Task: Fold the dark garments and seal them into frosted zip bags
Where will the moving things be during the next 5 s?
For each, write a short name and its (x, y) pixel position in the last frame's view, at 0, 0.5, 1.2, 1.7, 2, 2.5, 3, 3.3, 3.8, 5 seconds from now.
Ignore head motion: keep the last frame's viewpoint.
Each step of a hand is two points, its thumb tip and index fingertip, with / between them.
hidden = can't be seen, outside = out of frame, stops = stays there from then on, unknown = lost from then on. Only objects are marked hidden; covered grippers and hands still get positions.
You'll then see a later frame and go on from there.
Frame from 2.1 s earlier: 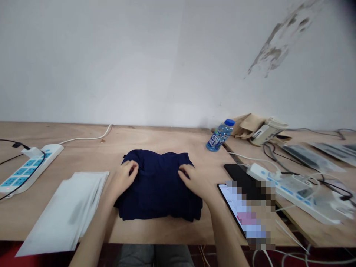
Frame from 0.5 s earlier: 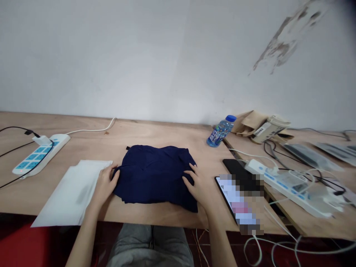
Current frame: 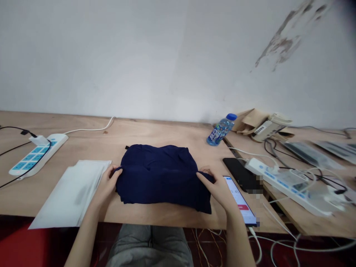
navy blue garment: (161, 185) (161, 188) (157, 185) (158, 185) (158, 186) (157, 185) (153, 184) stops
left hand: (122, 169)/(122, 170) (167, 186)/(165, 180) (164, 174)/(161, 166) (176, 180)/(171, 180) (180, 181)/(177, 181) (189, 176)/(186, 181) (151, 169)/(148, 173) (139, 171)/(136, 176) (151, 180)/(157, 170) (152, 184)/(150, 165)
right hand: (198, 172)/(199, 172) (182, 170)/(183, 165) (179, 186)/(173, 183) (171, 211)/(163, 203) (189, 207)/(182, 208) (188, 199)/(194, 188) (158, 199)/(155, 191) (147, 200)/(142, 193) (154, 189)/(154, 174) (153, 175)/(162, 166)

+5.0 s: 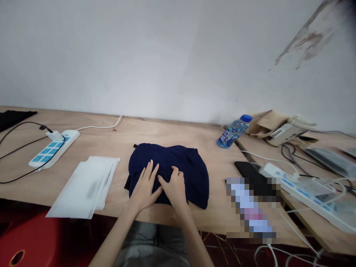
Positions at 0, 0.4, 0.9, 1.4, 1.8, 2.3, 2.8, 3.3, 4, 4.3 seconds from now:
navy blue garment: (159, 184) (159, 184) (159, 185) (165, 187) (172, 187) (169, 185) (167, 186) (169, 183) stops
frosted zip bag: (88, 185) (88, 185) (89, 184) (128, 159) (160, 152) (164, 154) (164, 156) (164, 157) (167, 157) (170, 159)
left hand: (161, 184)/(159, 164) (106, 185)/(103, 176) (93, 187)/(93, 185) (132, 166)/(137, 159) (155, 167)/(166, 157) (148, 176)/(167, 163) (154, 175)/(164, 171) (155, 178)/(167, 171) (154, 178)/(164, 171) (158, 180)/(166, 173)
right hand: (162, 175)/(171, 167) (164, 172)/(172, 167) (164, 174)/(172, 168) (172, 177)/(174, 168) (182, 182)/(176, 169) (179, 172)/(172, 161) (174, 172)/(174, 158) (178, 164)/(177, 158) (179, 170)/(178, 161) (189, 175)/(184, 167)

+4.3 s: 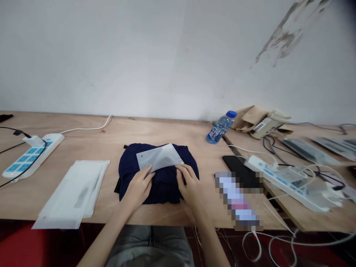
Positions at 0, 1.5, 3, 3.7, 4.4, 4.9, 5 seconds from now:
navy blue garment: (162, 182) (163, 179) (159, 179) (157, 177) (159, 175) stops
frosted zip bag: (159, 158) (159, 158) (156, 164) (156, 167) stops
left hand: (149, 180)/(157, 173) (156, 187)/(157, 165) (153, 188)/(160, 167) (146, 182)/(155, 177) (147, 179)/(157, 173) (145, 179)/(151, 181) (145, 178)/(150, 183)
right hand: (179, 173)/(174, 165) (177, 169)/(170, 164) (171, 177)/(165, 176) (167, 176)/(158, 173) (175, 178)/(168, 171) (176, 174)/(171, 177) (176, 175)/(172, 178)

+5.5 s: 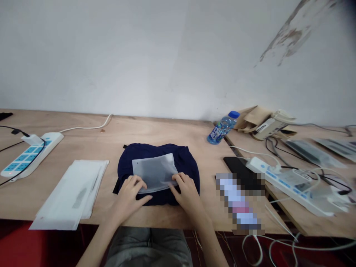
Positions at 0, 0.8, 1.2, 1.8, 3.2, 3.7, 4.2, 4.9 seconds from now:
navy blue garment: (156, 174) (157, 176) (158, 176) (159, 178) (161, 142) (151, 136) stops
frosted zip bag: (155, 173) (155, 173) (157, 174) (160, 178) (161, 142) (153, 136) stops
left hand: (149, 193)/(146, 189) (182, 176)/(183, 179) (181, 168)/(182, 171) (173, 148)/(173, 151) (137, 180)/(139, 169) (139, 180)/(141, 171) (135, 144)/(136, 141) (121, 161)/(122, 158)
right hand: (174, 183)/(172, 181) (181, 177)/(182, 185) (166, 179)/(170, 188) (165, 190)/(166, 196) (170, 141)/(173, 137) (175, 147)/(172, 143) (184, 148)/(180, 146) (200, 168)/(197, 164)

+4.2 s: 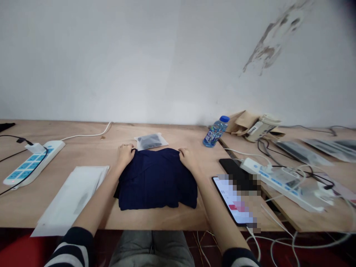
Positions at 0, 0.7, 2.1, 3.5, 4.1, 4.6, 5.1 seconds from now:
navy blue garment: (157, 177) (158, 178) (144, 189) (138, 189) (156, 191) (152, 188) (150, 191)
left hand: (134, 149)/(135, 146) (122, 165)/(123, 162) (148, 182)/(157, 180) (124, 178)/(121, 170) (158, 192)/(162, 191) (147, 170)/(149, 176) (139, 178)/(143, 179)
right hand: (181, 151)/(177, 149) (195, 168)/(192, 165) (155, 190)/(153, 185) (148, 182)/(152, 186) (169, 191)/(175, 181) (148, 202)/(146, 186) (155, 192)/(154, 188)

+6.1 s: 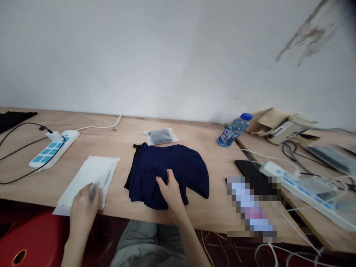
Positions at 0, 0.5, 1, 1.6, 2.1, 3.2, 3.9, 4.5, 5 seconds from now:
navy blue garment: (156, 187) (157, 186) (172, 189) (173, 191) (172, 189) (171, 185) (169, 184) (170, 181) (169, 178)
frosted zip bag: (91, 182) (92, 182) (131, 154) (168, 158) (169, 160) (169, 163) (172, 166) (174, 168) (173, 170)
left hand: (100, 189)/(94, 183) (97, 190)/(97, 187) (129, 164)/(134, 160) (151, 179)/(167, 168) (150, 185)/(167, 172) (158, 189)/(169, 180) (153, 186)/(168, 169) (159, 185)/(173, 170) (159, 183)/(175, 170)
right hand: (159, 176)/(161, 175) (164, 174)/(164, 172) (173, 177)/(174, 173) (172, 180)/(166, 167) (173, 175)/(172, 166) (178, 167)/(178, 161) (173, 195)/(169, 172) (167, 185)/(169, 167) (166, 188)/(160, 173)

